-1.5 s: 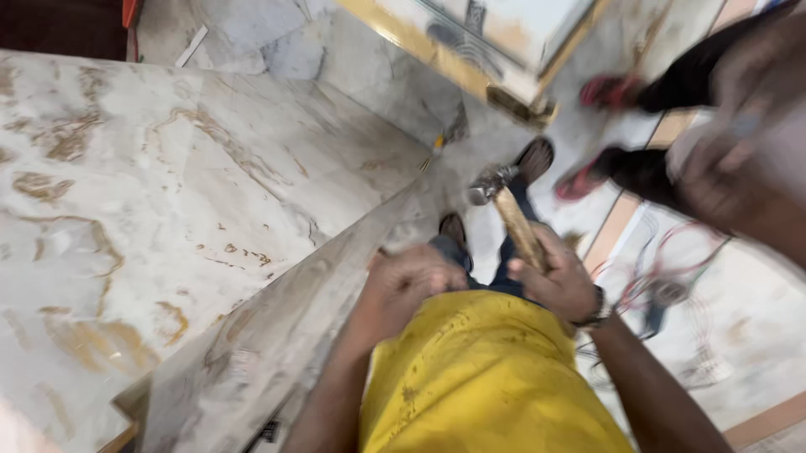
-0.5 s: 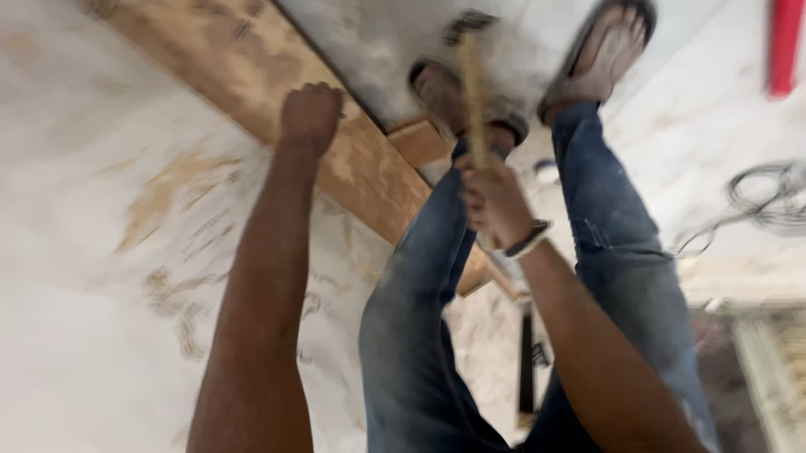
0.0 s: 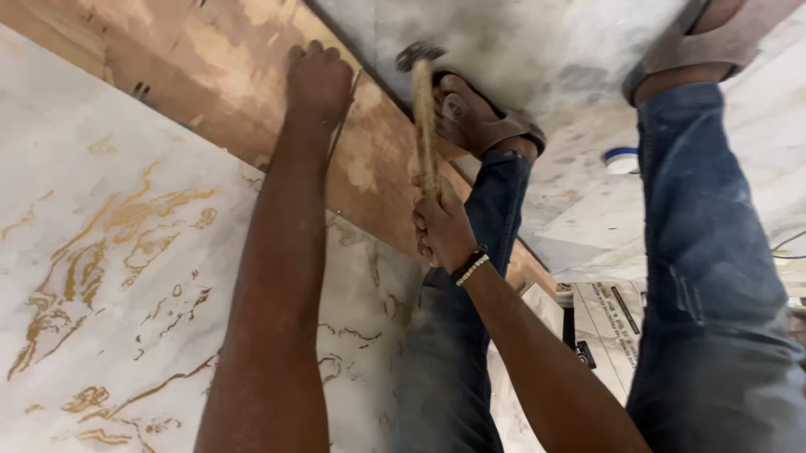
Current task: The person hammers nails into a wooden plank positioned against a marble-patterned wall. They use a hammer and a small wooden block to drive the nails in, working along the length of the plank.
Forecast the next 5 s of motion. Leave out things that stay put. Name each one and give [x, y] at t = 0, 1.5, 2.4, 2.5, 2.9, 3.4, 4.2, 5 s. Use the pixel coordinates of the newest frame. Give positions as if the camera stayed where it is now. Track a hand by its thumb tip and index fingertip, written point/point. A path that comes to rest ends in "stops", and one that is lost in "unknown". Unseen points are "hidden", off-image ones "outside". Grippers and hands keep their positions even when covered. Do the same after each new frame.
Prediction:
hammer with wooden handle: [426, 136] [392, 156] [391, 154] [392, 156] [401, 161] [419, 149] [429, 133] [416, 142]
left hand: [337, 85]/[339, 83] [364, 74]/[366, 62] [356, 86]/[353, 81] [355, 86]/[353, 82] [351, 87]/[353, 81] [353, 81]/[353, 80] [352, 77]/[351, 76] [351, 84]/[346, 75]
right hand: [419, 199]/[415, 192] [394, 209]/[389, 204] [392, 209]/[387, 202] [394, 206]/[388, 202] [401, 210]/[396, 203] [414, 203]/[402, 203] [421, 203]/[399, 209] [409, 201]/[401, 198]

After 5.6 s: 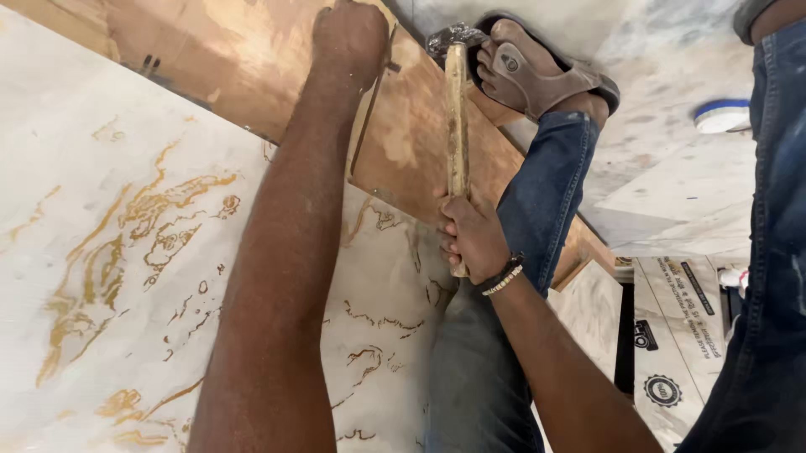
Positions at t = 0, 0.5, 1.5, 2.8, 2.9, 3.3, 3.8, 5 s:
hammer with wooden handle: [457, 133] [460, 136] [460, 136] [439, 125] [468, 103] [469, 102] [482, 98] [429, 121]
left hand: [378, 61]/[368, 53] [375, 50]/[364, 45] [375, 36]/[374, 42] [391, 35]/[391, 27] [390, 34]/[390, 30] [390, 35]/[390, 30] [386, 30]/[386, 24] [377, 110]/outside
right hand: [446, 203]/[437, 197] [448, 205]/[440, 198] [446, 205]/[439, 197] [435, 183]/[432, 183] [447, 177]/[445, 174] [460, 173]/[441, 169] [447, 178]/[441, 178] [411, 173]/[409, 188]

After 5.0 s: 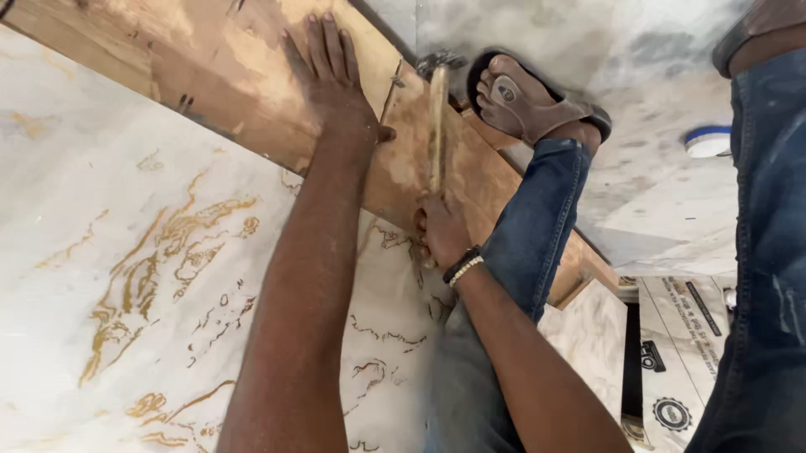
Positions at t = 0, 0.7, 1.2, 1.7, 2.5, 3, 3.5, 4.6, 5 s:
hammer with wooden handle: [437, 143] [473, 99] [565, 86] outside [461, 147] [438, 155] [445, 143] [460, 157] [454, 147]
small metal nail: [398, 82] hidden hidden outside [384, 90] [385, 93] hidden hidden hidden
left hand: [387, 132]/[344, 27] [390, 131]/[347, 28] [451, 94]/[416, 49] outside [376, 85]/[368, 81] [374, 78]/[370, 65] [374, 74]/[377, 66] stops
right hand: [420, 193]/[418, 207] [464, 164]/[453, 179] [551, 156]/[546, 163] [760, 78]/[748, 91] [464, 204]/[453, 215] [435, 220]/[433, 220] [445, 205]/[433, 213] [462, 205]/[452, 212] [457, 206]/[445, 213]

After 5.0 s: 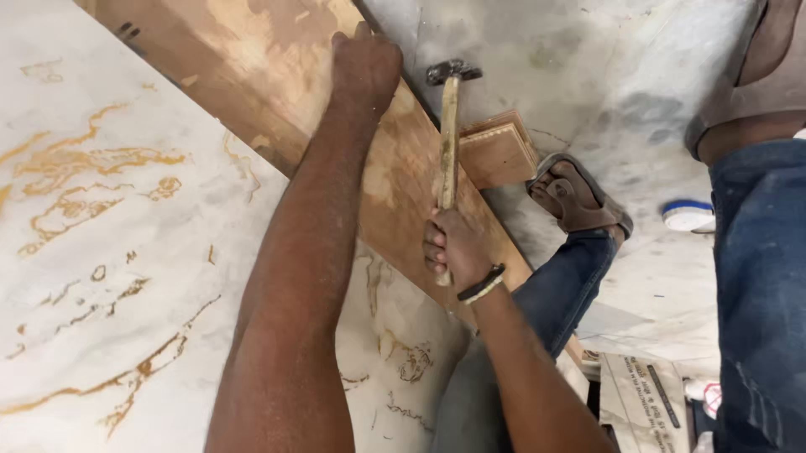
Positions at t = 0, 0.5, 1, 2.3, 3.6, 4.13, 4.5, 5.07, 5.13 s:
hammer with wooden handle: [450, 154] [436, 157] [468, 138] [426, 159] [517, 152] [426, 148] [414, 153] [492, 141] [516, 132]
left hand: [385, 67]/[386, 67] [366, 149]/[332, 34] [377, 155]/[337, 42] [373, 155]/[334, 46] [358, 148]/[337, 51] [367, 142]/[337, 51] [369, 150]/[338, 51] [360, 134]/[340, 42] [361, 136]/[338, 45]
right hand: [443, 211]/[430, 216] [428, 205]/[419, 217] [442, 201]/[437, 224] [447, 202]/[437, 215] [486, 193]/[464, 194] [482, 195]/[451, 204] [456, 191]/[426, 201] [478, 203]/[456, 216] [486, 200]/[467, 220]

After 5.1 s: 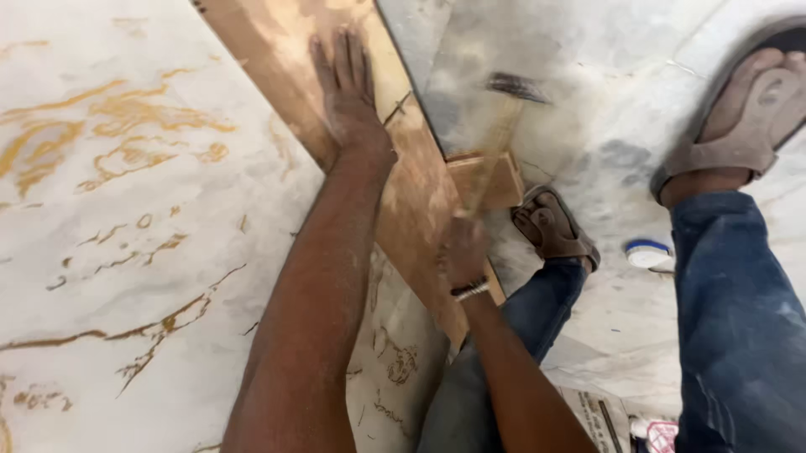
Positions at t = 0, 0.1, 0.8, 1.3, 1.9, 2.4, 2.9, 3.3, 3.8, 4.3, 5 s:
hammer with wooden handle: [491, 157] [515, 151] [459, 162] [454, 144] [501, 121] [501, 121] [484, 141] [454, 164] [440, 170] [434, 178] [431, 169]
right hand: [472, 214]/[449, 224] [480, 211]/[460, 228] [457, 216]/[468, 205] [455, 201]/[475, 189] [480, 185]/[480, 209] [481, 183]/[481, 206] [465, 194]/[463, 213] [431, 214]/[428, 243] [430, 212]/[435, 244] [422, 219]/[428, 246] [434, 214]/[426, 231]

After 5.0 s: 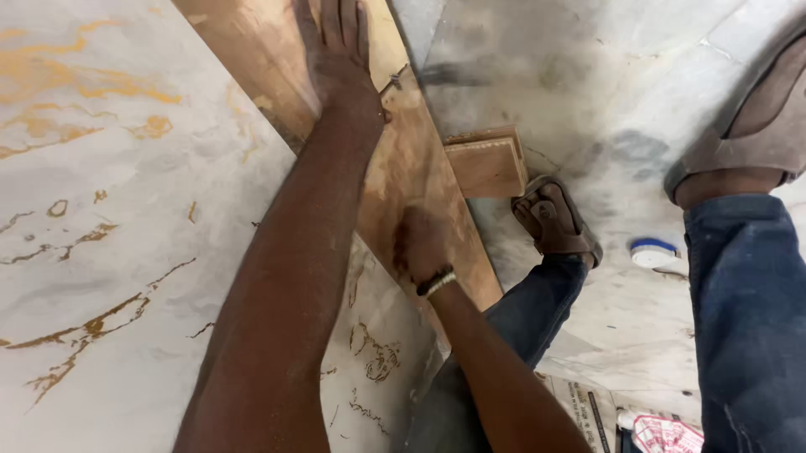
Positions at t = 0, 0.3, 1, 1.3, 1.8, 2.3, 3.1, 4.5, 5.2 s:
hammer with wooden handle: [426, 154] [510, 143] [504, 124] [459, 128] [572, 128] [422, 164] [442, 154] [422, 159] [432, 156]
left hand: [363, 110]/[349, 7] [366, 110]/[351, 9] [370, 121]/[357, 11] [363, 118]/[354, 5] [362, 106]/[350, 10] [366, 124]/[356, 15] [377, 146]/[358, 20] [358, 125]/[359, 18] [353, 118]/[362, 17]
right hand: [427, 203]/[418, 221] [440, 200]/[432, 221] [475, 195]/[448, 206] [474, 191]/[452, 199] [485, 189]/[465, 202] [455, 210]/[438, 221] [466, 194]/[456, 194] [452, 205]/[433, 216] [462, 205]/[443, 218]

